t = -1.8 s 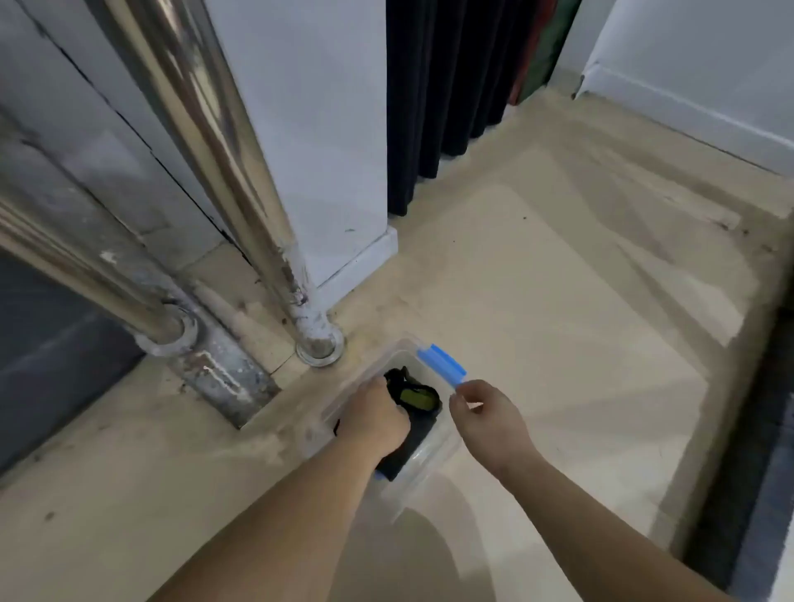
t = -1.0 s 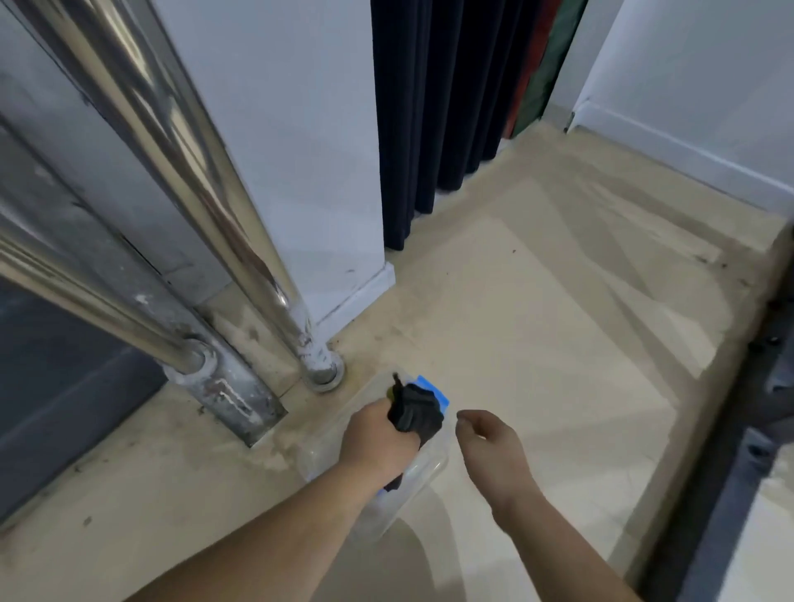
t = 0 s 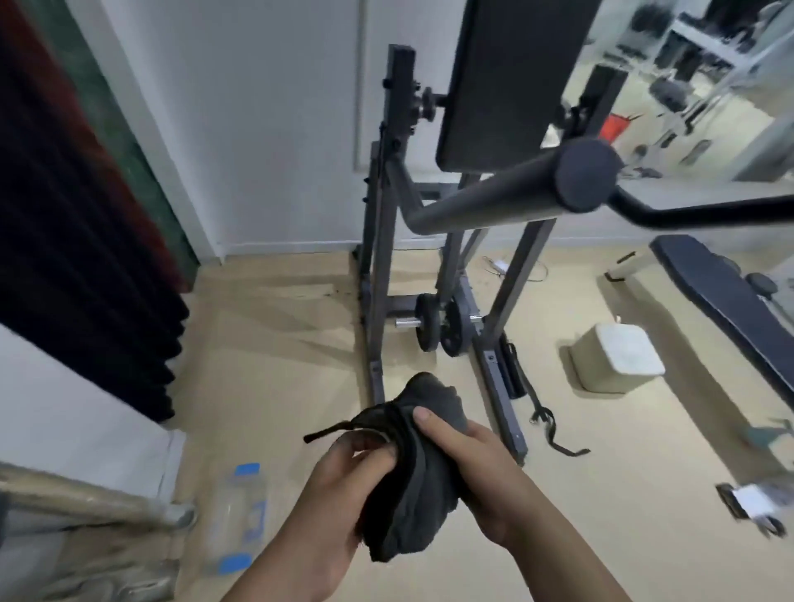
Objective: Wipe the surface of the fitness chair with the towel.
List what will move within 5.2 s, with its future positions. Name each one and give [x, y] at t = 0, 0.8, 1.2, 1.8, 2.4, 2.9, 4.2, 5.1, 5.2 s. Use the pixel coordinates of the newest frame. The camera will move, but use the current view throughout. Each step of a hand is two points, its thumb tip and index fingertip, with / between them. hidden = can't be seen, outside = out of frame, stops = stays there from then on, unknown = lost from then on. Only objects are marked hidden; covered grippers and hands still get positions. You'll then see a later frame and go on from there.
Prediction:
gray and green towel: [413, 469] outside outside outside outside outside [727, 251] [707, 262] [708, 262]
left hand: [404, 449]/[406, 439] outside outside outside outside outside [733, 254]/[729, 253] [710, 272]/[708, 268] [706, 269]/[709, 266]
right hand: [414, 417]/[404, 428] outside outside outside outside outside [740, 271]/[740, 281] [733, 273]/[735, 277] [732, 269]/[729, 274]

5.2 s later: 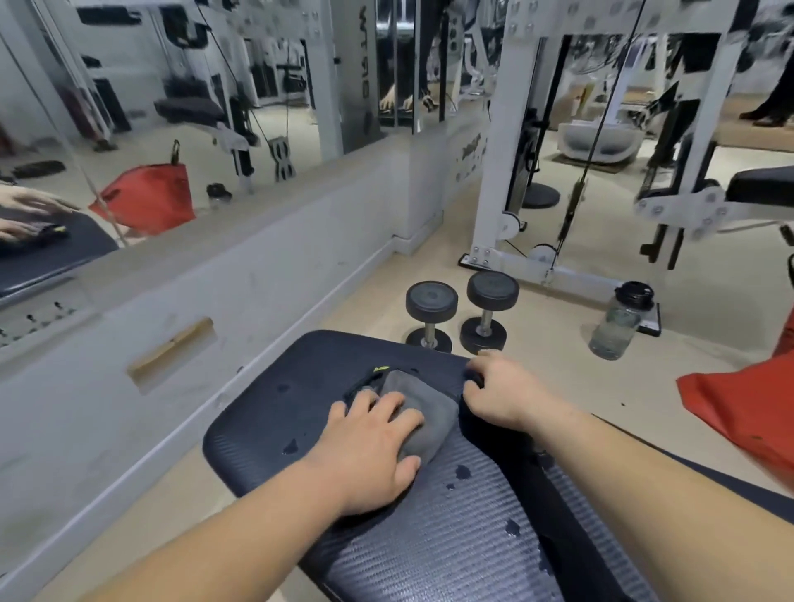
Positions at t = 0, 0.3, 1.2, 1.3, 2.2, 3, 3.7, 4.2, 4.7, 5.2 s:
gray and green towel: [403, 417] [372, 355] [398, 443] [370, 416] [368, 404] [537, 427] [542, 438] [338, 418] [395, 483] [401, 414]
left hand: [419, 456]/[417, 420] [391, 378]/[391, 354] [384, 471]/[412, 440] [351, 439]/[376, 411] [364, 429]/[378, 404] [531, 442]/[546, 422] [529, 459]/[549, 435] [345, 437]/[352, 411] [402, 517]/[412, 480] [410, 442]/[414, 418]
right hand: [473, 386]/[478, 397] [480, 388]/[460, 373] [427, 386]/[456, 393] [423, 387]/[453, 393] [463, 382]/[463, 379] [614, 423]/[582, 406] [606, 434]/[584, 425] [482, 477]/[491, 442] [456, 599]/[467, 448] [509, 466]/[500, 443]

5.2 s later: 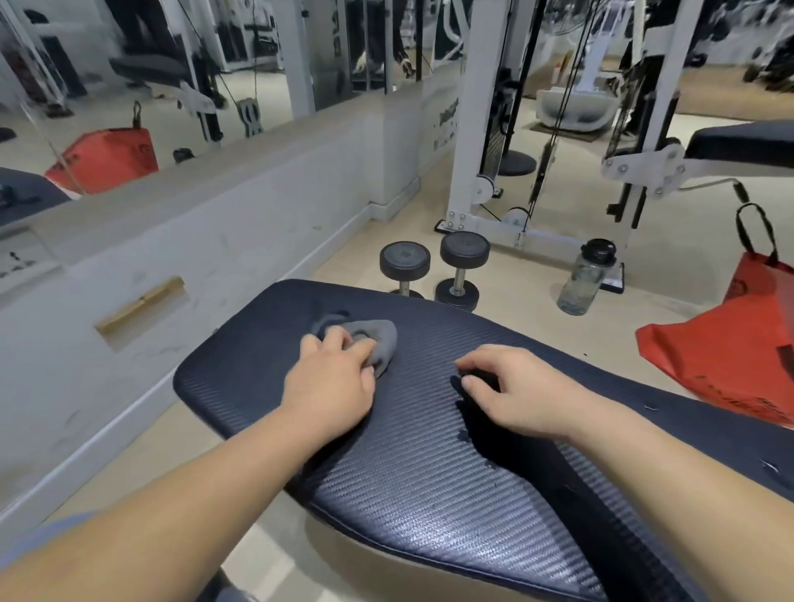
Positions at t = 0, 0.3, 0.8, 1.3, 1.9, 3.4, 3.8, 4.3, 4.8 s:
gray and green towel: [363, 344] [390, 349] [462, 401] [470, 353] [568, 360] [509, 423] [613, 499] [637, 463] [659, 418]
left hand: [371, 367]/[377, 348] [392, 371]/[398, 350] [469, 425]/[477, 401] [501, 378]/[493, 359] [564, 377]/[576, 355] [567, 460]/[541, 431] [652, 536]/[645, 513] [552, 418]/[581, 413] [567, 405]/[590, 396]
right hand: [460, 380]/[455, 365] [475, 354]/[467, 363] [567, 344]/[565, 364] [620, 366]/[609, 382] [639, 381]/[615, 372] [639, 403]/[625, 387] [645, 479]/[620, 450] [642, 496]/[644, 460] [653, 418]/[664, 399]

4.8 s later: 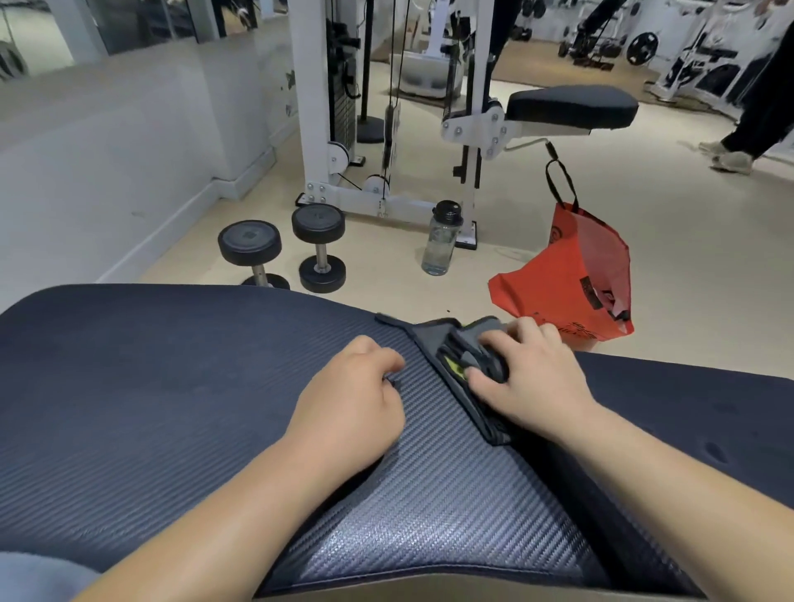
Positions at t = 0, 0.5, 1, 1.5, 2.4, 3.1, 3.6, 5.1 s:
gray and green towel: [475, 366] [492, 355] [496, 376] [533, 415] [507, 457] [596, 360] [629, 410] [760, 434]
left hand: [383, 377]/[407, 361] [383, 379]/[404, 370] [408, 413]/[427, 397] [450, 463]/[461, 455] [601, 519]/[521, 430] [618, 397]/[602, 360] [687, 474]/[646, 411] [644, 455]/[663, 455]
right hand: [467, 368]/[480, 347] [478, 347]/[494, 335] [484, 383]/[505, 366] [532, 443]/[545, 419] [630, 357]/[603, 350] [725, 377]/[681, 355] [725, 380]/[685, 362] [747, 423]/[750, 404]

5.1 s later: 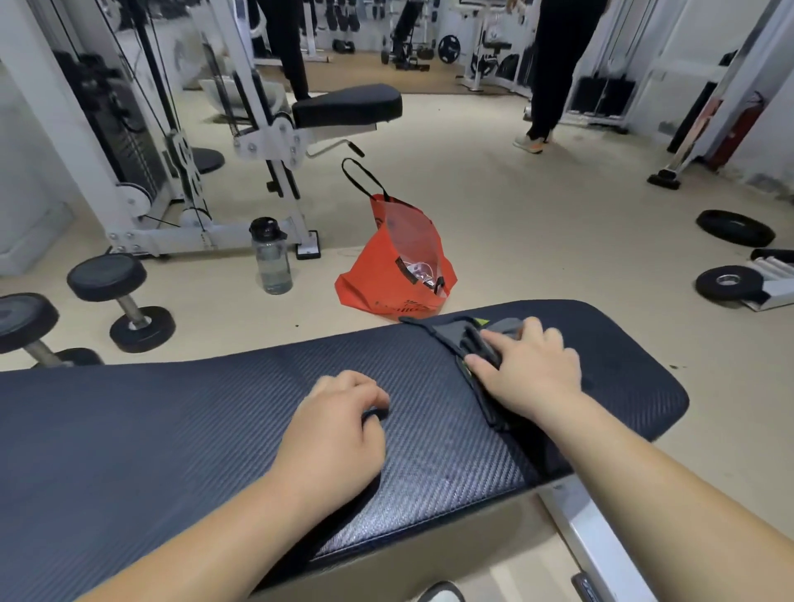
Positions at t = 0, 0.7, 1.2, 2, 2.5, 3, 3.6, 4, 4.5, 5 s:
gray and green towel: [484, 356] [411, 334] [435, 326] [506, 343] [518, 365] [554, 382] [469, 327] [371, 359] [389, 320] [393, 324]
left hand: [369, 416]/[392, 408] [379, 349]/[379, 336] [376, 350]/[374, 333] [440, 352]/[436, 349] [441, 351]/[436, 349] [471, 376]/[485, 351] [392, 373]/[403, 373] [335, 356]/[354, 330] [405, 335]/[406, 306] [419, 347]/[426, 320]
right hand: [466, 352]/[479, 333] [402, 356]/[398, 333] [438, 338]/[443, 321] [515, 355]/[514, 341] [519, 381]/[530, 366] [549, 392]/[557, 377] [465, 340]/[475, 332] [357, 367]/[349, 344] [478, 320]/[459, 308] [473, 310]/[456, 303]

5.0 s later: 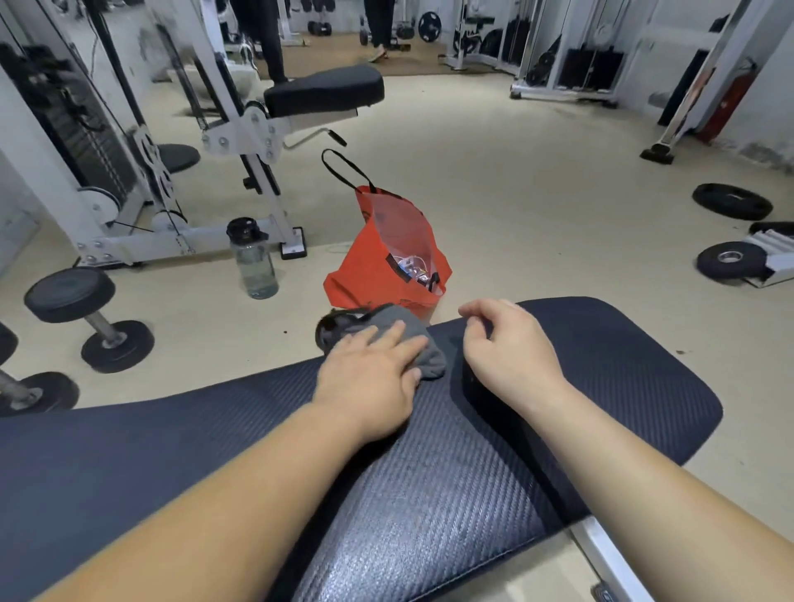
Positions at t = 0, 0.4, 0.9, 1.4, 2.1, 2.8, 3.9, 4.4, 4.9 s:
gray and green towel: [387, 340] [384, 350] [158, 501] outside outside outside outside outside outside
left hand: [418, 366]/[424, 333] [408, 390]/[418, 356] [210, 575]/[235, 503] outside outside outside outside outside outside
right hand: [477, 320]/[458, 313] [462, 321]/[449, 322] [279, 394]/[286, 388] [69, 444]/[80, 437] outside outside outside outside [105, 426]/[130, 407]

